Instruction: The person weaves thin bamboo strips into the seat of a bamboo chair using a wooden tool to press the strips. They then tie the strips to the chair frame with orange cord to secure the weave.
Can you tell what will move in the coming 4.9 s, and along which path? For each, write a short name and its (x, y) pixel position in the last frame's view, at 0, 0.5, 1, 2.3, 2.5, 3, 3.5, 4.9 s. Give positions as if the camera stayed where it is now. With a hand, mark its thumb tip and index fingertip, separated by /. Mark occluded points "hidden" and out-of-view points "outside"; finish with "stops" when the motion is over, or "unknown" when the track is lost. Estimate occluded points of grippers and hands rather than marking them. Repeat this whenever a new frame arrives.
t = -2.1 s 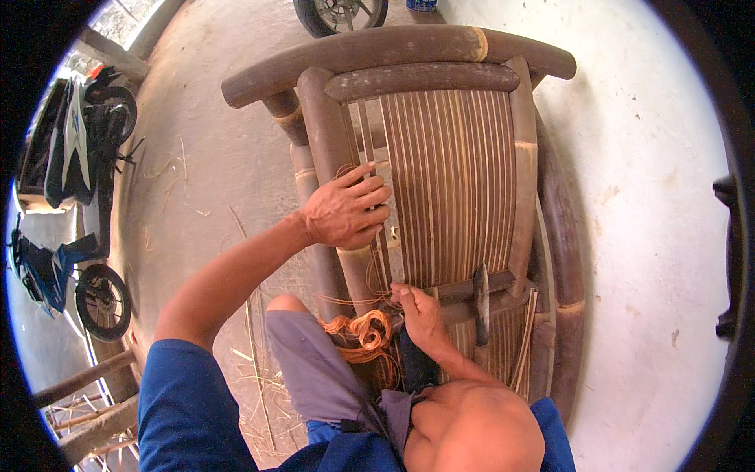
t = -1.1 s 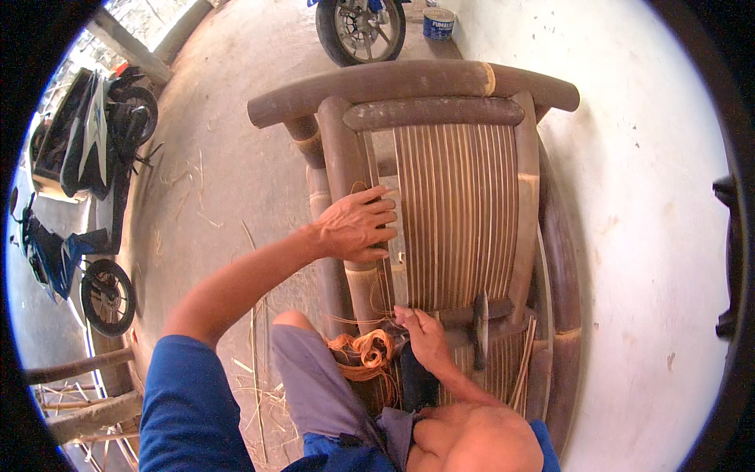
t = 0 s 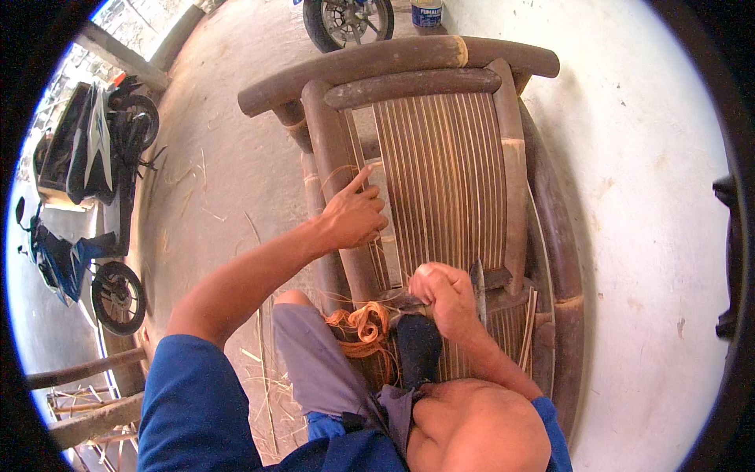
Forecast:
thin orange cord: (410, 281) (461, 222) (441, 221) (424, 247) (404, 260) (409, 258) (392, 247) (393, 262)
thin bamboo strip: (374, 245) (377, 249) (376, 249) (379, 256) (381, 258) (367, 195) (368, 200) (373, 221)
left hand: (372, 235)/(374, 227) (393, 227)/(377, 227) (394, 228)/(382, 231) (381, 240)/(371, 236) (382, 239)/(374, 235) (399, 252)/(391, 248) (386, 251)/(376, 246) (360, 288)/(351, 260)
right hand: (423, 270)/(427, 297) (549, 217)/(556, 213) (377, 272)/(392, 276) (387, 270)/(398, 268) (405, 280)/(413, 283) (393, 247)/(386, 254) (385, 253)/(394, 250) (380, 264)/(388, 272)

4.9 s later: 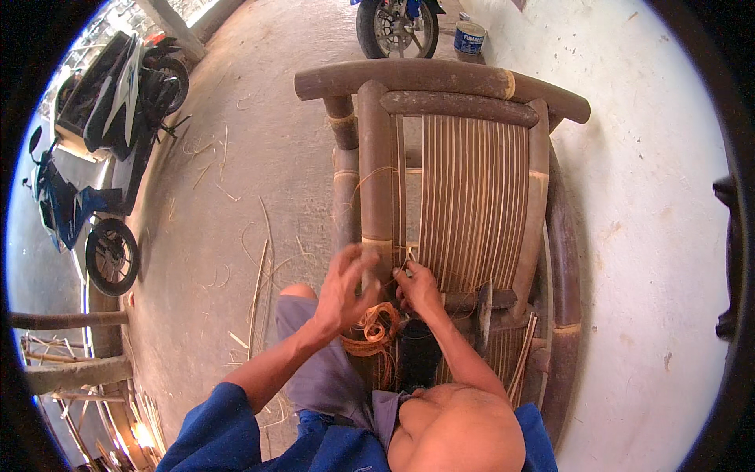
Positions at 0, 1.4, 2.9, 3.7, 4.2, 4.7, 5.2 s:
thin orange cord: (407, 269) (392, 280) (402, 233) (453, 243) (444, 245) stops
thin orange cord: (370, 173) (370, 173) (370, 173) (360, 186) (378, 191) (467, 174) (515, 180)
thin bamboo strip: (401, 224) (401, 226) (402, 205) stops
left hand: (377, 287)/(374, 258) (402, 234)/(412, 224) (404, 260)/(411, 256) (361, 213)/(344, 221) (379, 204)/(355, 205) (389, 179)/(405, 161) (406, 181)/(402, 170)
right hand: (394, 269)/(400, 278) (395, 276)/(398, 283) (411, 213)/(415, 237) (494, 231)/(499, 225) (372, 195)/(373, 182) (524, 164)/(492, 197) (644, 175)/(629, 191)

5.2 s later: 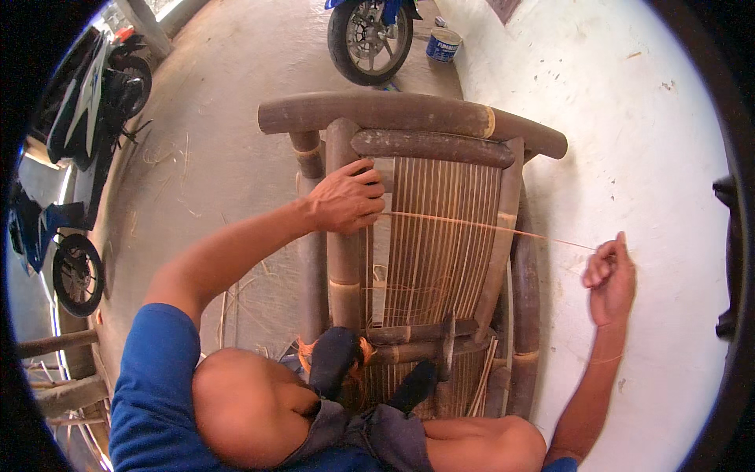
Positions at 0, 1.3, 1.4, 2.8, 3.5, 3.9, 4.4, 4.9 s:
thin orange cord: (484, 225) (377, 230) (377, 232) (423, 198) (413, 214) (385, 228) stops
left hand: (373, 220)/(370, 208) (383, 222)/(373, 219) (383, 222)/(372, 219) (402, 200)/(382, 202) (399, 222)/(366, 219) (378, 218)/(367, 212) (385, 219)/(380, 217) (381, 229)/(378, 222)
right hand: (615, 233)/(597, 246) (388, 209)/(375, 214) (387, 210)/(375, 214) (455, 227)/(456, 250) (384, 212)/(381, 223) (377, 240)/(387, 238) (383, 229)/(376, 237) (378, 230)/(370, 235)

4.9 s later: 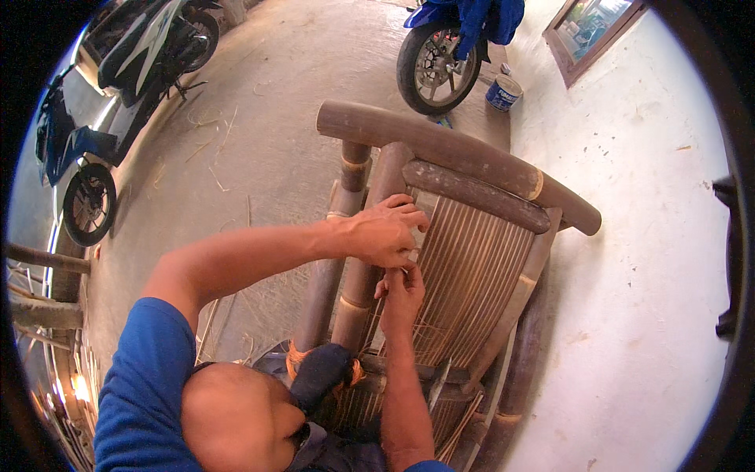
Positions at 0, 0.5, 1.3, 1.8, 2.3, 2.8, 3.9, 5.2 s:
thin orange cord: (408, 264) (430, 256) (441, 326) (476, 322) (434, 276) (434, 276) (434, 276) hidden
thin bamboo strip: hidden hidden hidden hidden (409, 279) (399, 274) (395, 273) hidden
left hand: (406, 261)/(404, 253) (387, 260)/(390, 247) (404, 266)/(402, 247) (423, 280)/(410, 272) (401, 233)/(429, 223) (397, 236)/(424, 226) (396, 253)/(403, 232) (418, 255)/(389, 240)
right hand: (402, 260)/(393, 263) (478, 250)/(485, 216) (487, 380)/(474, 417) (562, 367)/(531, 380) (407, 345)/(392, 345) (388, 344)/(375, 341) (425, 343)/(409, 356) (405, 243)/(394, 244)

